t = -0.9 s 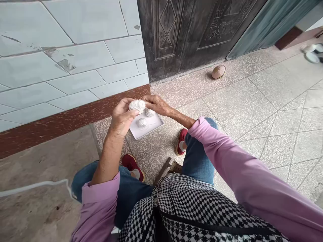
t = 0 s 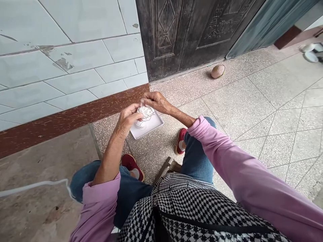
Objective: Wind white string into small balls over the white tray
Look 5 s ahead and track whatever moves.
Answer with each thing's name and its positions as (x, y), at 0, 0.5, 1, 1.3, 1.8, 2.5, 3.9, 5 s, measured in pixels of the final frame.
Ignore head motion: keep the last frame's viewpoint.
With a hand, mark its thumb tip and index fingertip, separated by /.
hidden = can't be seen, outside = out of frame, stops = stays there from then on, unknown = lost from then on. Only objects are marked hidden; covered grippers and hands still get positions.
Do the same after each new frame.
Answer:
white string bundle: (144, 112) (146, 111) (142, 107) (132, 104) (143, 105) (134, 105) (143, 107) (142, 108)
left hand: (144, 114)/(143, 108) (148, 113)/(142, 106) (142, 109)/(134, 101) (135, 103)/(125, 100) (144, 109)/(137, 102) (141, 108)/(131, 102) (145, 111)/(140, 103) (144, 111)/(136, 104)
right hand: (135, 98)/(146, 105) (140, 99)/(149, 104) (141, 100)/(146, 105) (137, 116)/(142, 119) (136, 93)/(148, 99) (130, 105)/(141, 111) unknown

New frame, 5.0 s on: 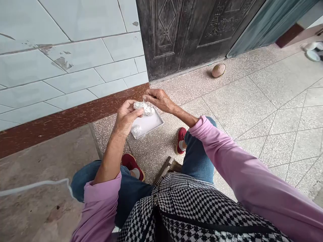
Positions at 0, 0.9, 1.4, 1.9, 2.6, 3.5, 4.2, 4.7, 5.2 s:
white string bundle: (142, 108) (132, 108) (136, 103) (133, 105) (140, 109) (132, 107) (137, 105) (133, 103) (137, 105)
left hand: (144, 110)/(136, 104) (142, 109)/(133, 103) (138, 107)/(134, 98) (139, 108)/(134, 98) (147, 110)/(143, 102) (140, 111)/(134, 102) (138, 102)/(136, 101) (134, 104)/(132, 103) (140, 106)/(134, 103)
right hand: (140, 96)/(147, 102) (137, 105)/(142, 110) (137, 103)/(145, 108) (136, 107)/(143, 112) (136, 98)/(144, 102) (136, 108)/(144, 111) (129, 91)/(142, 99) (124, 98)/(139, 105) (132, 96)/(144, 102)

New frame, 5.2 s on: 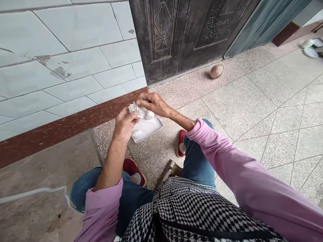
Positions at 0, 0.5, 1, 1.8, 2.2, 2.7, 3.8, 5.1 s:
white string bundle: (136, 110) (135, 107) (130, 108) (128, 103) (134, 108) (132, 104) (133, 110) (140, 116)
left hand: (139, 111)/(133, 108) (137, 111)/(131, 105) (139, 111)/(128, 104) (133, 105)/(125, 100) (137, 110)/(133, 106) (132, 106)/(129, 102) (138, 116)/(133, 107) (143, 122)/(139, 113)
right hand: (130, 102)/(143, 107) (127, 97)/(139, 106) (131, 111)/(139, 116) (135, 115)/(139, 120) (138, 104)/(145, 110) (138, 106)/(141, 112) (127, 100)/(136, 106) (130, 103)/(142, 109)

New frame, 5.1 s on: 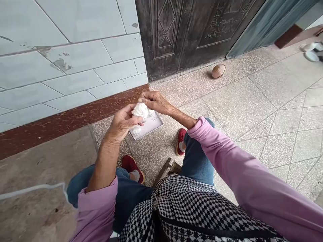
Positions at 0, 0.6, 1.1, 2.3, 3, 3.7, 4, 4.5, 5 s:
white string bundle: (140, 112) (134, 105) (140, 109) (140, 108) (123, 102) (144, 112) (135, 106) (124, 103) (145, 115)
left hand: (143, 118)/(140, 109) (141, 110)/(131, 104) (143, 114)/(138, 105) (145, 113)/(139, 103) (125, 102)/(119, 100) (148, 117)/(146, 107) (137, 110)/(133, 99) (126, 103)/(122, 100) (147, 118)/(146, 111)
right hand: (131, 99)/(143, 106) (137, 110)/(144, 115) (133, 97)/(146, 105) (135, 97)/(146, 104) (138, 113)/(143, 117) (132, 96)/(149, 103) (133, 101)/(144, 105) (137, 115)/(142, 118) (128, 101)/(148, 105)

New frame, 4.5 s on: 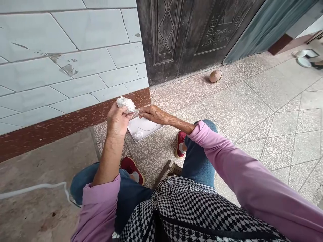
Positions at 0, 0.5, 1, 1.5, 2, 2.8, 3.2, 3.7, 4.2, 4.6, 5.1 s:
white string bundle: (126, 105) (146, 116) (118, 102) (63, 111) (62, 111) (125, 96) (125, 93) (131, 93) (131, 96) (122, 94) (125, 95)
left hand: (128, 104)/(124, 102) (147, 119)/(146, 112) (117, 105)/(114, 101) (64, 114)/(57, 120) (61, 108)/(57, 116) (126, 96)/(123, 90) (128, 94)/(123, 88) (131, 93)/(129, 91) (132, 94)/(130, 93) (124, 91)/(120, 93) (131, 97)/(123, 91)
right hand: (138, 117)/(143, 119) (130, 102)/(149, 107) (132, 99)/(144, 107) (158, 93)/(162, 91) (185, 92)/(188, 90) (130, 100)/(123, 93) (128, 93)/(128, 92) (125, 97)/(130, 94) (128, 102)/(131, 94) (134, 96)/(138, 100) unknown

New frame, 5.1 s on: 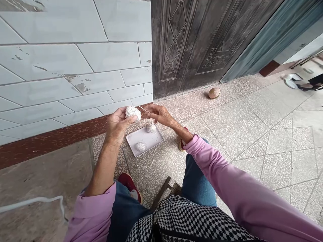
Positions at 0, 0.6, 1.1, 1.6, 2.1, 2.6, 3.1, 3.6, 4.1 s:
white string bundle: (133, 114) (143, 121) (131, 113) (136, 113) (135, 115) (142, 116) (135, 114) (137, 115) (140, 115)
left hand: (139, 116)/(132, 109) (145, 122)/(143, 116) (133, 112)/(128, 109) (140, 114)/(136, 111) (143, 116)/(136, 112) (145, 118)/(142, 113) (139, 114)/(133, 107) (139, 113)/(135, 108) (144, 116)/(140, 113)

